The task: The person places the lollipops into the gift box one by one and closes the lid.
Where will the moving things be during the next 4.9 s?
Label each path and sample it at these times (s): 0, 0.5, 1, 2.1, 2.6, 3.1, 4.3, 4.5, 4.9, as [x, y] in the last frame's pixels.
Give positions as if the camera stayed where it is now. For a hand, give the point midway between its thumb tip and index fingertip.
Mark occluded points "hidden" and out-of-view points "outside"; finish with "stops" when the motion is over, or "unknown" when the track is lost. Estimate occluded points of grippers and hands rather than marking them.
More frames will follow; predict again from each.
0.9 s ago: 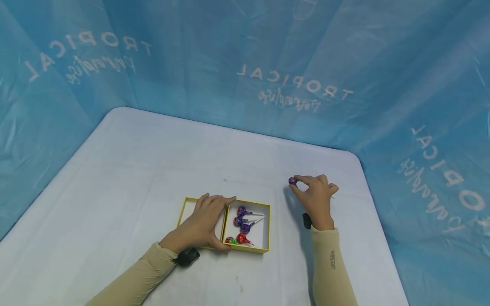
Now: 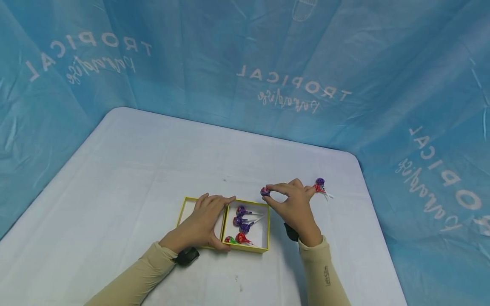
purple lollipop: [265, 192] [256, 198] [248, 207] [243, 218] stops
right hand: [265, 193] [256, 199] [248, 210] [243, 221] [243, 224] [243, 224] [244, 222] [244, 221] [249, 214]

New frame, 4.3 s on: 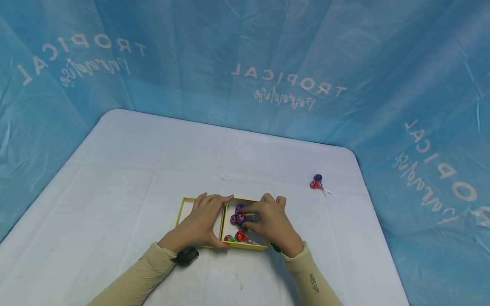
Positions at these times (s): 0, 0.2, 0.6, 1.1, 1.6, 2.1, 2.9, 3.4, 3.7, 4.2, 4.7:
right hand: [242, 221] [242, 220] [247, 213] [257, 207] [263, 203] [270, 201] [288, 194] [295, 192] [300, 189] [306, 186] [314, 186]

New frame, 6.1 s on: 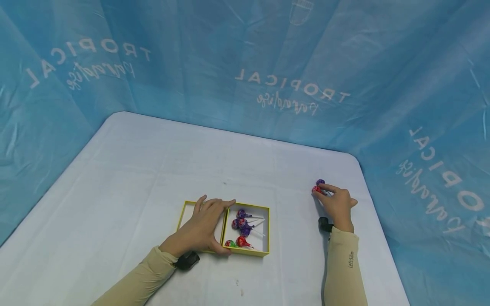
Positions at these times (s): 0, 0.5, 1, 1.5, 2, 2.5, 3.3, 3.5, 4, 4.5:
red lollipop: [316, 190] [316, 190] [315, 190] [311, 189] [305, 190] [303, 189] [297, 189] [294, 189] [289, 189] [281, 191]
right hand: [319, 189] [319, 191] [318, 191] [313, 191] [306, 191] [303, 190] [296, 189] [294, 189] [289, 190] [280, 192]

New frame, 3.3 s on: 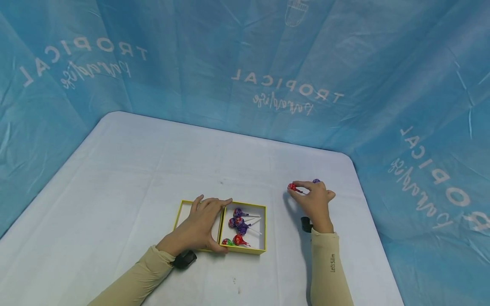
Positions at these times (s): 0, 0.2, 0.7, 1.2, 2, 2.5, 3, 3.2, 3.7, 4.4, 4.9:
red lollipop: [292, 187] [290, 187] [285, 187] [277, 190] [267, 193] [263, 195] [256, 199] [254, 200] [245, 206] [239, 213] [236, 220]
right hand: [292, 187] [290, 188] [285, 188] [276, 191] [266, 194] [262, 196] [255, 200] [252, 201] [243, 208] [237, 216] [234, 224]

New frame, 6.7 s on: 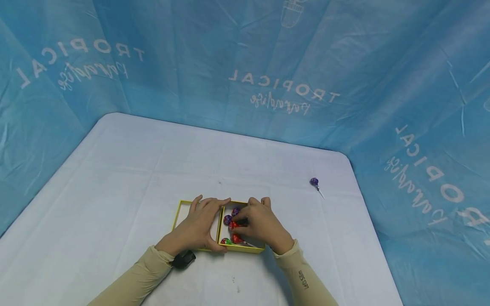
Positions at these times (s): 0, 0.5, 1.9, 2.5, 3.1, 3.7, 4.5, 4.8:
purple lollipop: [314, 182] [314, 182] [314, 182] [314, 182] [314, 181] [314, 181] [308, 182] [303, 180]
right hand: [232, 229] [232, 227] [271, 196] [304, 181] [318, 179] [318, 182] [310, 183] [305, 182]

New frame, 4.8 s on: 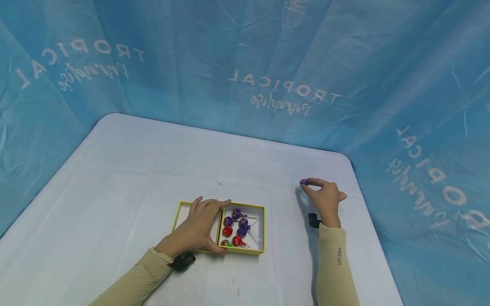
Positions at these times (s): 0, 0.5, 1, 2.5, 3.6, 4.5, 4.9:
purple lollipop: [304, 182] [301, 181] [287, 184] [246, 206] [238, 220] [237, 224] [236, 224]
right hand: [306, 183] [302, 182] [287, 185] [246, 209] [237, 223] [238, 225] [234, 221]

